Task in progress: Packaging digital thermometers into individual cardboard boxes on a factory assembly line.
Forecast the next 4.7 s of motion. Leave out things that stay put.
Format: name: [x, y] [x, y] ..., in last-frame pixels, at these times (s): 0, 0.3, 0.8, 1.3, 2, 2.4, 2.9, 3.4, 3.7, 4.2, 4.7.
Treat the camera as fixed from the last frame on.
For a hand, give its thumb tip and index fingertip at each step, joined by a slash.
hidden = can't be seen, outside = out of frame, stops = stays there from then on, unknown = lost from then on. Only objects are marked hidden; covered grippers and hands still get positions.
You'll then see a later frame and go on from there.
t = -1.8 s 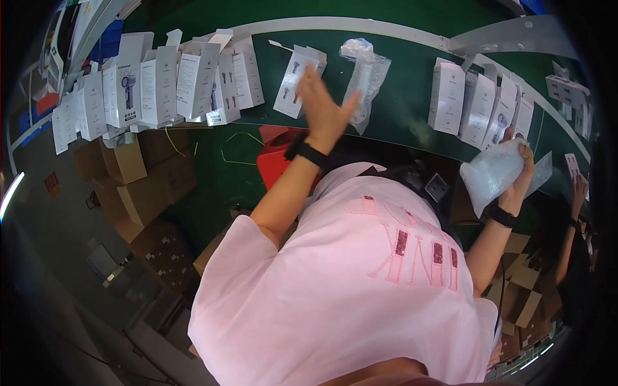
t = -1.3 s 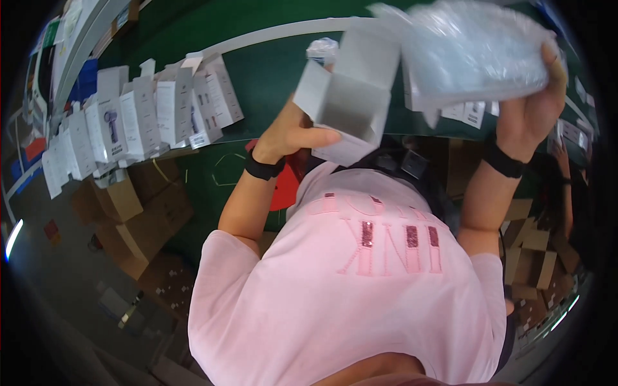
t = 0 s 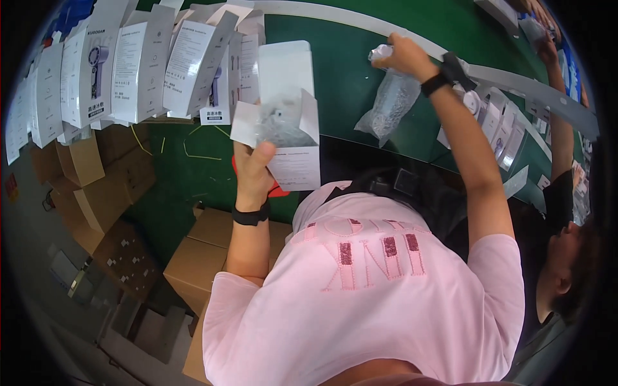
white product box: [285, 140] [330, 140] [445, 209] [446, 197] [456, 203] [451, 204] [471, 211] [484, 214] [534, 190] [526, 170] [529, 172]
bubble-wrapped device: [280, 118] [331, 105] hidden hidden hidden hidden hidden hidden hidden hidden hidden
small accessory bag: [381, 55] [403, 17] [437, 80] [461, 160] hidden hidden hidden hidden hidden hidden hidden
white product box: hidden hidden hidden hidden hidden hidden hidden [541, 96] [541, 96] [544, 149] [493, 187]
left hand: [274, 146]/[270, 98] [325, 134]/[309, 78] [470, 192]/[466, 137] [452, 211]/[449, 120] [455, 213]/[469, 144] [450, 202]/[472, 165] [477, 209]/[497, 159] [492, 210]/[506, 188] [530, 141]/[519, 83] [523, 144]/[537, 115] [481, 168]/[472, 143]
right hand: [387, 50]/[394, 43] [410, 18]/[410, 12] [485, 205]/[482, 190] [521, 189]/[535, 132] [471, 211]/[473, 189] [494, 191]/[515, 143] [503, 209]/[502, 183] [499, 221]/[521, 195] [531, 190]/[548, 195] [528, 167]/[538, 188] [484, 185]/[494, 143]

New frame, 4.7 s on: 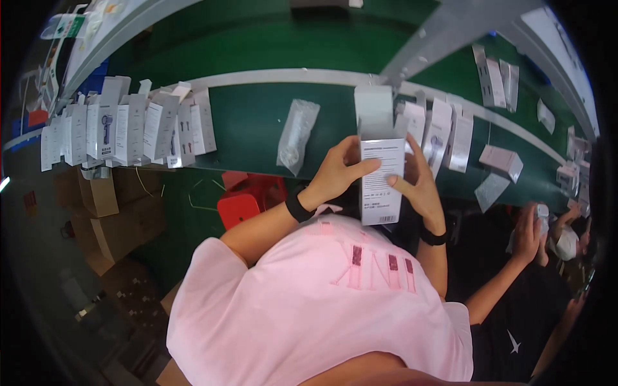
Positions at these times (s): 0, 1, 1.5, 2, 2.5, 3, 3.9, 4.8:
bubble-wrapped device: [297, 136] [297, 136] [297, 136] [297, 136] [297, 136] [297, 136] [221, 125] [259, 172]
white product box: [381, 176] [376, 137] [453, 160] [446, 153] [446, 153] hidden hidden hidden
white product box: hidden hidden [309, 43] [375, 138] [393, 143] hidden hidden hidden
white product box: [492, 82] [492, 82] [492, 82] [463, 65] [493, 116] [371, 143] [307, 183] [242, 115]
left hand: [378, 164]/[372, 144] [319, 9]/outside [287, 60]/[281, 27] [382, 157]/[354, 110] [396, 156]/[366, 101] [316, 147]/[277, 115] [241, 144]/[232, 126] [276, 140]/[304, 154]
right hand: [386, 181]/[405, 136] [387, 148]/[408, 129] [452, 158]/[459, 157] [462, 79]/[490, 83] [477, 148]/[510, 146] [377, 171]/[407, 145] [318, 185]/[341, 160] [264, 140]/[272, 107]

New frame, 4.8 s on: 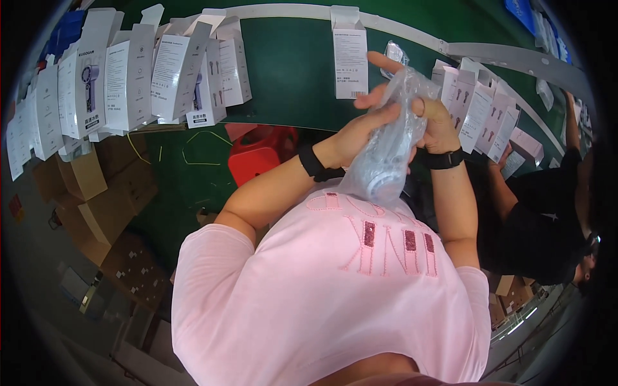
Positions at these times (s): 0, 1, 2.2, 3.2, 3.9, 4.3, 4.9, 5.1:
bubble-wrapped device: [389, 145] [456, 90] [421, 135] hidden hidden hidden hidden hidden
white product box: [350, 61] [334, 60] [397, 159] [367, 124] [420, 190] [411, 184] [428, 172] [429, 172]
small accessory bag: [394, 56] [394, 56] [394, 56] [423, 75] hidden hidden hidden hidden
left hand: [392, 103]/[415, 122] [315, 21]/[316, 21] [405, 135]/[397, 86] [383, 137]/[358, 73] [434, 191]/[428, 111] [424, 177]/[407, 88] [436, 163]/[425, 99] [442, 165]/[433, 93]
right hand: [415, 110]/[377, 57] [499, 65]/[484, 56] [444, 161]/[423, 135] [468, 54]/[461, 29] [444, 200]/[437, 148] [465, 182]/[451, 147] [470, 135]/[462, 105] [462, 151]/[453, 128]

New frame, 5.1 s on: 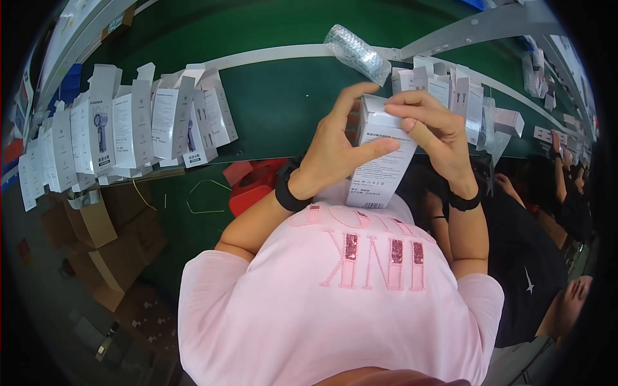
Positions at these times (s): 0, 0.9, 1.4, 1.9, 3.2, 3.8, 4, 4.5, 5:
white product box: hidden [434, 106] [434, 106] [434, 106] [434, 106] [434, 106] [426, 108] [434, 118] [352, 116]
white product box: [380, 156] [459, 147] [518, 107] stops
bubble-wrapped device: [357, 55] [357, 55] [357, 55] [357, 55] [368, 123] [469, 176] [468, 180] [443, 146] [421, 148]
left hand: [392, 147]/[369, 91] [423, 109]/[415, 77] [397, 136]/[391, 125] [331, 49]/[284, 51] [330, 167]/[343, 110] [428, 71]/[401, 70] [409, 65]/[398, 71] [415, 102]/[419, 84] [351, 90]/[363, 105]
right hand: [406, 128]/[390, 112] [482, 162]/[500, 131] [520, 107]/[534, 111] [525, 106]/[534, 94] [420, 98]/[437, 80] [504, 154]/[488, 138] [489, 155]/[480, 150] [437, 151]/[438, 137] [442, 103]/[434, 97]

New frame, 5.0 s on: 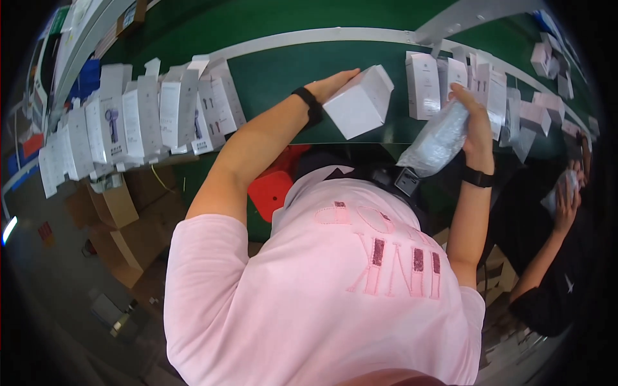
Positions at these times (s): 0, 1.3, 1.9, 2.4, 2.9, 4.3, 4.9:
white product box: [358, 102] [379, 153] [286, 141] [353, 146] [369, 163] [480, 143] [524, 87]
bubble-wrapped device: [436, 140] [426, 95] [293, 125] hidden hidden hidden hidden
small accessory bag: hidden [370, 63] [370, 63] [383, 61] [389, 116] hidden hidden
left hand: [361, 75]/[375, 91] [368, 95]/[380, 86] [258, 118]/[271, 102] [333, 58]/[376, 79] [369, 144]/[371, 80] [488, 137]/[498, 103] [431, 110]/[427, 97]
right hand: [458, 90]/[450, 84] [455, 34]/[442, 33] [385, 46]/[396, 36] [406, 63]/[404, 39] [433, 120]/[413, 75] [494, 147]/[511, 102] [534, 83]/[555, 98]

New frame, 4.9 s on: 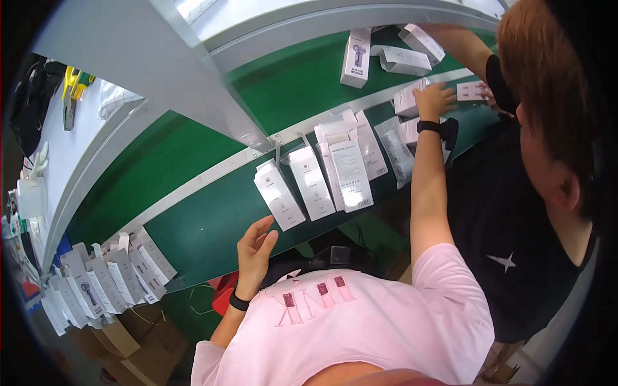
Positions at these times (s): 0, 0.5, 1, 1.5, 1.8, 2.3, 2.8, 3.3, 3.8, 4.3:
white product box: [356, 57] [351, 63] [294, 184] [314, 180] stops
white product box: hidden hidden hidden [354, 36] [355, 34] [358, 65] [297, 198] [246, 215] [214, 223] [202, 236]
white product box: hidden hidden hidden [394, 54] [394, 54] [394, 54] [394, 54] [368, 45] [292, 236] [226, 277]
left hand: [275, 234]/[272, 219] [259, 236]/[255, 221] [274, 198]/[262, 188] [291, 198]/[261, 188] [257, 236]/[240, 227] [275, 228]/[256, 198] [302, 217]/[285, 190] [264, 229]/[220, 208] [251, 239]/[200, 210] [217, 234]/[189, 219]
right hand: [415, 89]/[447, 85] [356, 68]/[365, 72] [311, 199]/[323, 175] [356, 60]/[374, 39] [333, 26]/[343, 15] [355, 52]/[364, 45] [370, 50]/[387, 45] [372, 44]/[376, 23] [379, 168]/[380, 123] [260, 249]/[276, 226]

